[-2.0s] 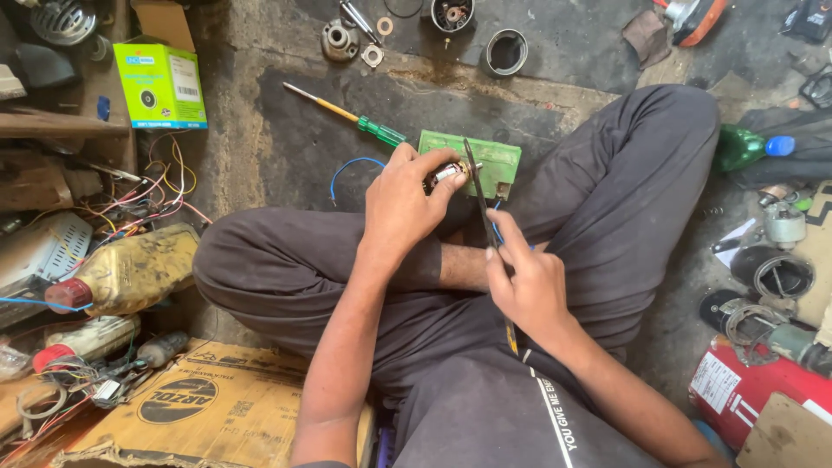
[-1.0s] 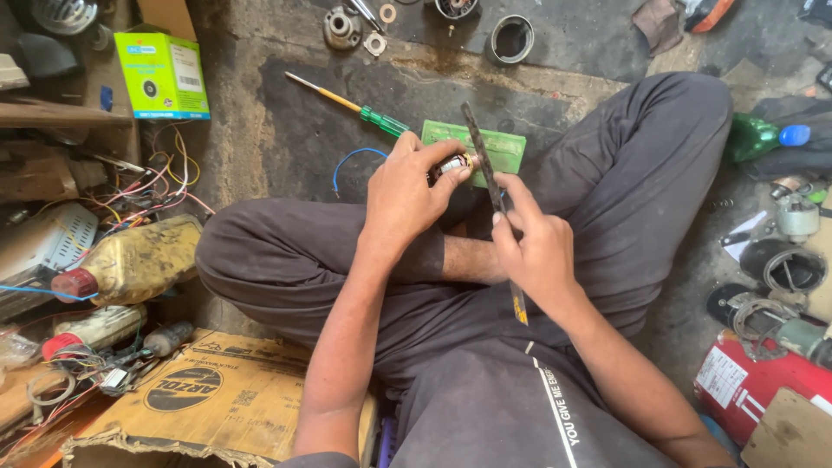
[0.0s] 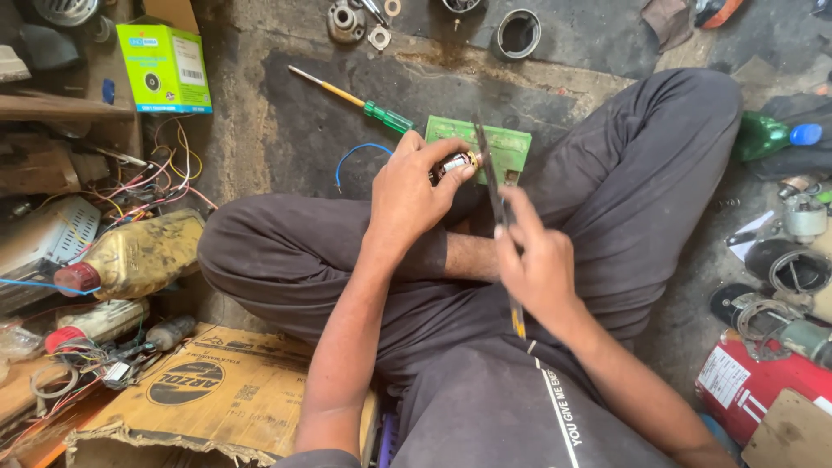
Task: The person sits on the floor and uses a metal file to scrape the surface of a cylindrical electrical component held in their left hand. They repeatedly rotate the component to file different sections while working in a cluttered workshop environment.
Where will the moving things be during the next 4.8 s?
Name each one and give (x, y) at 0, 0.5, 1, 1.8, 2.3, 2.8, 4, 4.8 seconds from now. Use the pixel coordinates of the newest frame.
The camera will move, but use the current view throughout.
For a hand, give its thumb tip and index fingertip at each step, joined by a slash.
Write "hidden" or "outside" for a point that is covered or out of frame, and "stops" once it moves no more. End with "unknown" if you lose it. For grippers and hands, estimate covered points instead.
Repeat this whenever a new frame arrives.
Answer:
flat metal file blade with yellow end: (502, 226) (501, 230) (501, 236) (504, 247) (504, 229) (505, 231) (512, 246) (505, 217)

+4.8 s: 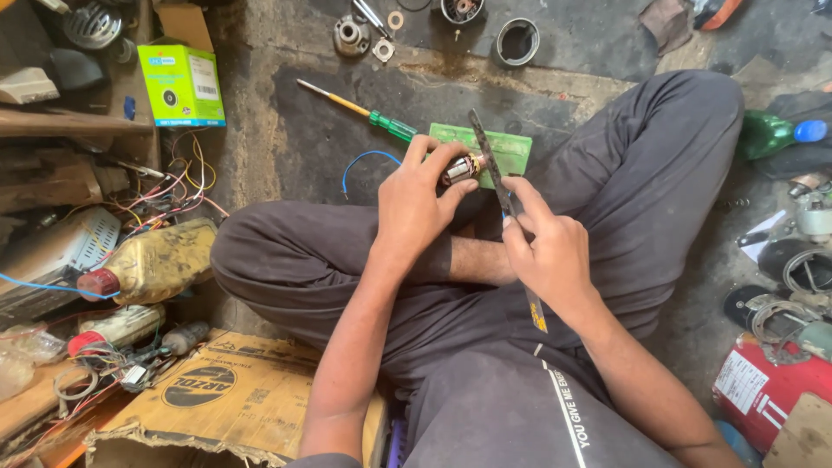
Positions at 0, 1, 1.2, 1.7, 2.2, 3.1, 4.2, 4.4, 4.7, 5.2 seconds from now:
flat metal file blade with yellow end: (508, 221) (502, 240) (506, 210) (506, 213) (502, 225) (502, 232) (504, 219) (502, 232) stops
left hand: (475, 184)/(463, 151) (476, 176)/(464, 146) (476, 172)/(465, 149) (475, 165)/(464, 146) (473, 163)/(467, 146) (478, 179)/(461, 144) (479, 175)/(464, 145) (483, 173)/(468, 142) (479, 161)/(467, 142) (479, 162)/(470, 145)
right hand: (513, 225)/(508, 184) (502, 238)/(503, 197) (506, 223)/(507, 184) (507, 225)/(508, 184) (502, 231)/(504, 191) stops

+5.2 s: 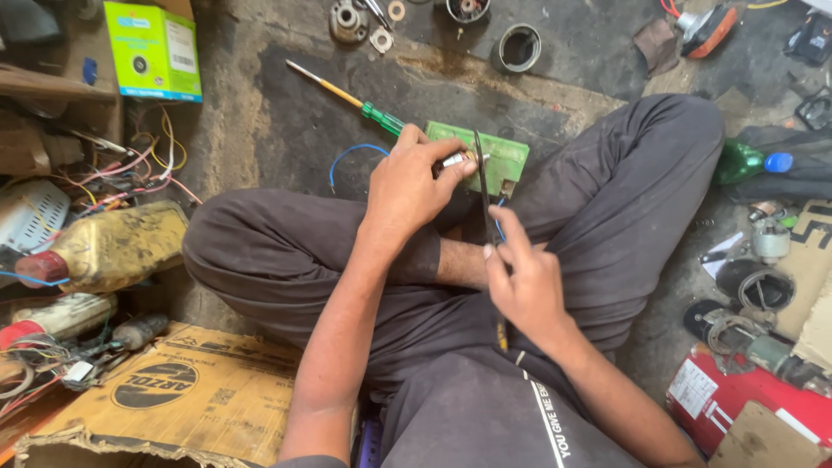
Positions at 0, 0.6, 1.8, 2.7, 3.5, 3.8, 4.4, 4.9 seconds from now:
flat metal file blade with yellow end: (491, 241) (498, 218) (504, 244) (501, 239) (499, 210) (504, 231) (500, 215) (496, 217)
left hand: (472, 165)/(463, 147) (470, 168)/(462, 147) (467, 186)/(461, 149) (470, 182)/(459, 147) (468, 188)/(454, 143) (470, 178)/(453, 147) (469, 167)/(455, 146) (468, 165)/(456, 145)
right hand: (492, 241)/(497, 197) (499, 230)/(500, 187) (505, 243)/(501, 199) (502, 241)/(501, 199) (502, 217)/(500, 174) (506, 234)/(504, 192) (500, 232)/(503, 191) (497, 228)/(501, 186)

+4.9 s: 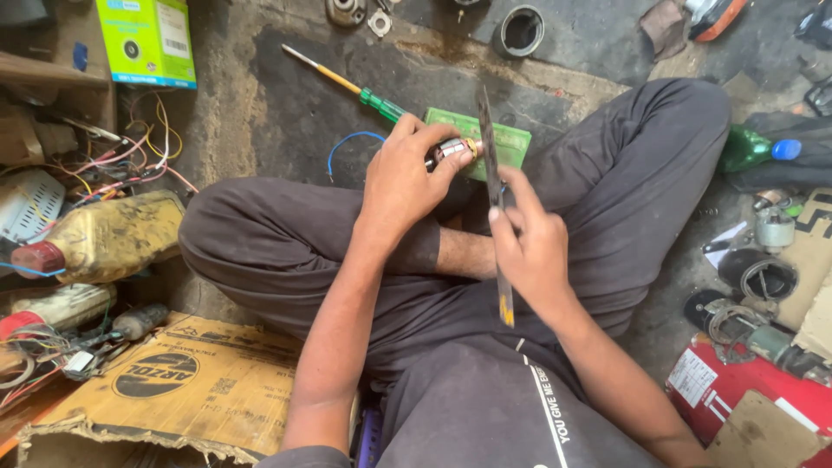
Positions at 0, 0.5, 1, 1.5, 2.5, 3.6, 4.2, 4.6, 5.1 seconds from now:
small cylindrical motor armature: (452, 149) (451, 148) (452, 148) (453, 144) (456, 148) (456, 168) (467, 131) stops
flat metal file blade with yellow end: (497, 205) (496, 224) (495, 229) (496, 199) (495, 205) (593, 144) (536, 176) (583, 201) (605, 252)
left hand: (469, 153)/(456, 132) (465, 165)/(449, 129) (466, 163)/(450, 131) (464, 146)/(451, 124) (469, 168)/(459, 127) (469, 188)/(458, 138) (463, 158)/(481, 118) (470, 161)/(481, 118) (467, 139)/(483, 109)
right hand: (498, 217)/(502, 174) (499, 229)/(502, 186) (499, 225)/(504, 182) (495, 217)/(500, 174) (496, 217)/(501, 175) (577, 175)/(614, 126) (541, 190)/(544, 166) (553, 151)/(535, 133) (516, 180)/(514, 159)

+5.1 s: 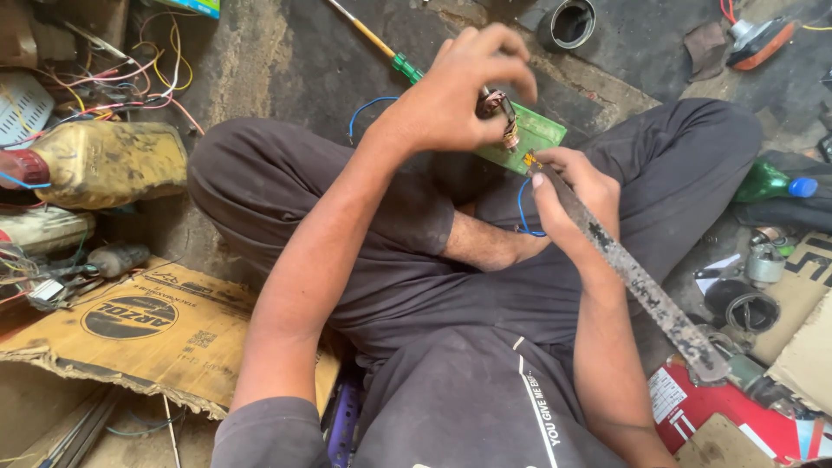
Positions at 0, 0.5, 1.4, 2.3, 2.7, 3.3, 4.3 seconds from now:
small cylindrical motor armature: (499, 112) (496, 110) (504, 110) (505, 115) (504, 115) (505, 116) (508, 79)
flat metal file blade with yellow end: (620, 260) (596, 249) (577, 259) (550, 256) (580, 256) (563, 258) (543, 242)
left hand: (500, 125)/(524, 96) (504, 114)/(509, 23) (519, 107)/(533, 47) (522, 97)/(516, 95) (521, 100)/(515, 97) (526, 102)/(517, 97) (530, 66)/(540, 4)
right hand: (543, 175)/(545, 154) (534, 166)/(542, 138) (528, 167)/(534, 147) (527, 176)/(527, 161) (536, 173)/(544, 154) (523, 166)/(528, 151) (525, 149)/(529, 132)

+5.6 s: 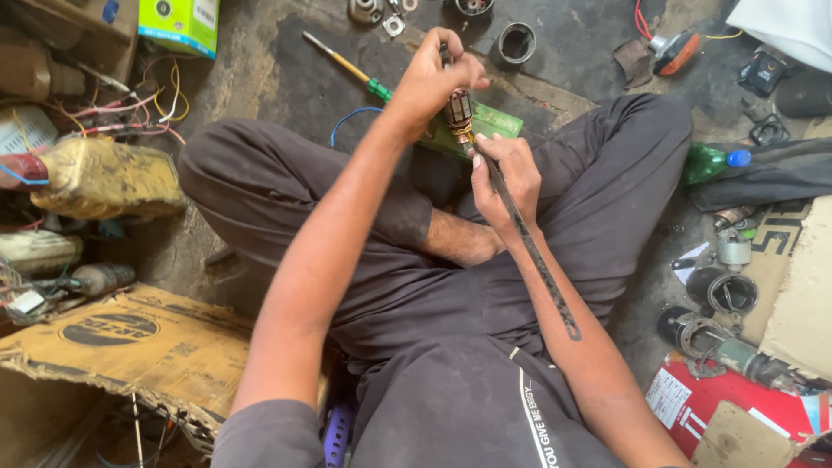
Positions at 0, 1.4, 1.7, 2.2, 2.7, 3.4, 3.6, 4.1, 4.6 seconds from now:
flat metal file blade with yellow end: (523, 231) (509, 243) (538, 235) (521, 232) (505, 238) (543, 223) (540, 222) (522, 235) (508, 241)
left hand: (469, 65)/(460, 48) (485, 29)/(476, 23) (484, 31)/(477, 26) (484, 31)/(477, 27) (483, 31)/(477, 24) (506, 44)/(482, 25) (508, 48)/(485, 25) (491, 21)/(488, 37) (495, 15)/(475, 42)
right hand: (478, 156)/(480, 140) (485, 169)/(482, 155) (497, 155)/(501, 140) (484, 151)/(488, 137) (481, 156)/(482, 140) (494, 144)/(499, 127) (491, 146)/(496, 130) (483, 151)/(483, 137) (483, 161)/(483, 145)

